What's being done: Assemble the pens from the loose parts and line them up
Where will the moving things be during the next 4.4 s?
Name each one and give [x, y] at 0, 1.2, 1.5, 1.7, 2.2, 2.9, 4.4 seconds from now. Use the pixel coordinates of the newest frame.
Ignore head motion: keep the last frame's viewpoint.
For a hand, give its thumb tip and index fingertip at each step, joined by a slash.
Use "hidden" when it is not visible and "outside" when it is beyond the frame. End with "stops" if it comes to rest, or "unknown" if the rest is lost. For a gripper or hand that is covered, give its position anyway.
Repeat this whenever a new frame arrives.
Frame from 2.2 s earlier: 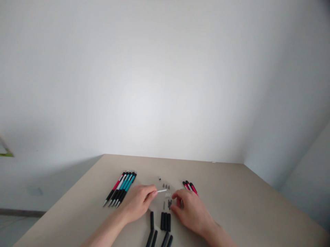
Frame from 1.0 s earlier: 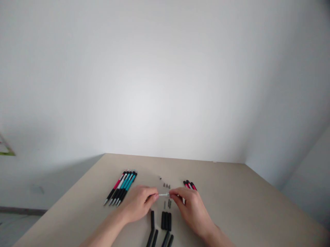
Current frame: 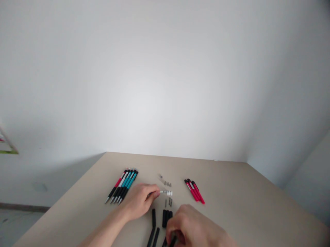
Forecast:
teal mechanical pen: [157, 192] [156, 194] [158, 197] [158, 196] [162, 196] [158, 196] [162, 198]
thin black barrel tube: [173, 242] [169, 194] [165, 197] stops
left hand: [160, 192]/[156, 203] [162, 196]/[161, 201] [163, 201]/[162, 201] [163, 200]/[162, 203] [160, 197]/[165, 203] [159, 198]/[160, 200] [160, 196]/[160, 202]
right hand: [180, 244]/outside [172, 194]/[171, 195] [167, 196]/[169, 205] [169, 197]/[169, 205] [172, 196]/[170, 205] [172, 194]/[175, 206] [170, 199]/[176, 210]

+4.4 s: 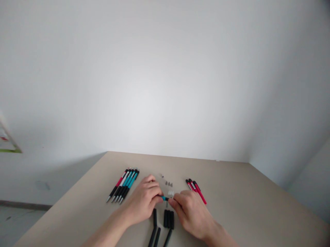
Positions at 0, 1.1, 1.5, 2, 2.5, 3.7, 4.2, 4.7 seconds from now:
teal mechanical pen: [163, 198] [158, 194] [163, 188] [162, 187] [165, 194] [159, 196] [162, 198] [163, 199]
thin black barrel tube: [168, 199] [166, 195] [165, 188] [164, 187] [166, 194] hidden hidden hidden
black rubber grip: [172, 220] [172, 220] [172, 222] [178, 221] [177, 199] [172, 196] [168, 197] [168, 198]
left hand: [162, 196]/[161, 202] [164, 196]/[162, 197] [162, 190]/[159, 197] [162, 190]/[160, 195] [164, 194]/[162, 202] [160, 199]/[166, 198] [161, 201]/[170, 192] [161, 201]/[169, 195]
right hand: [172, 199]/[178, 211] [174, 200]/[175, 204] [185, 221]/[173, 221] [178, 220]/[185, 224] [179, 202]/[179, 204] [177, 197]/[173, 199] [174, 196]/[171, 201] [174, 196]/[174, 205]

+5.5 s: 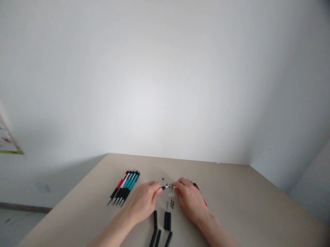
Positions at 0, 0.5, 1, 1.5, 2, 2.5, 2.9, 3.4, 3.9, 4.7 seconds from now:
teal mechanical pen: [162, 188] [162, 191] [159, 187] [150, 174] [134, 172] [140, 174] [157, 187] [164, 199] [161, 188] [157, 184]
black rubber grip: [163, 188] [163, 190] [160, 186] [152, 172] [135, 170] [141, 172] [159, 186] [166, 199] [163, 187] [158, 183]
silver cone pen tip: [172, 187] [172, 179] [140, 157] [140, 157] [131, 156] hidden hidden hidden hidden hidden
left hand: [160, 189]/[159, 198] [158, 190]/[157, 200] [156, 187]/[156, 195] [148, 176]/[150, 182] [133, 174]/[138, 179] [140, 177]/[143, 181] [158, 191]/[155, 200] [165, 201]/[159, 211] [162, 191]/[159, 197] [156, 187]/[155, 191]
right hand: [179, 189]/[171, 187] [179, 187]/[176, 189] [180, 189]/[175, 189] [180, 187]/[174, 187] [133, 160]/[134, 156] [156, 160]/[152, 158] [195, 191]/[180, 181] [188, 187]/[176, 181] [185, 188]/[174, 185] [193, 191]/[183, 187]

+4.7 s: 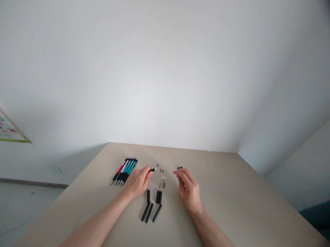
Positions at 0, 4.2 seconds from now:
teal mechanical pen: [152, 170] [132, 190]
black rubber grip: [153, 169] [134, 189]
left hand: [151, 173]/[150, 176] [132, 194]/[133, 204]
right hand: [181, 177]/[173, 174] [161, 229]/[159, 217]

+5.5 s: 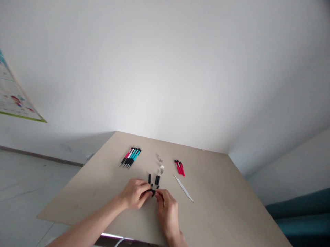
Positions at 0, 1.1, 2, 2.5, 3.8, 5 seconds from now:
teal mechanical pen: [150, 191] [155, 166] [156, 166] [157, 167] [152, 161] [141, 155]
black rubber grip: [153, 191] [157, 166] [158, 167] [158, 167] [156, 166] hidden
silver cone pen tip: [156, 193] hidden hidden hidden [160, 169] hidden
left hand: [151, 192]/[149, 195] [156, 166]/[157, 168] [155, 166]/[159, 168] [156, 167]/[159, 169] [153, 158]/[153, 163] [140, 157]/[137, 157]
right hand: [160, 193]/[155, 194] [161, 166]/[162, 173] [162, 166]/[163, 174] [161, 167]/[164, 176] [159, 168]/[159, 179] [156, 172]/[155, 181]

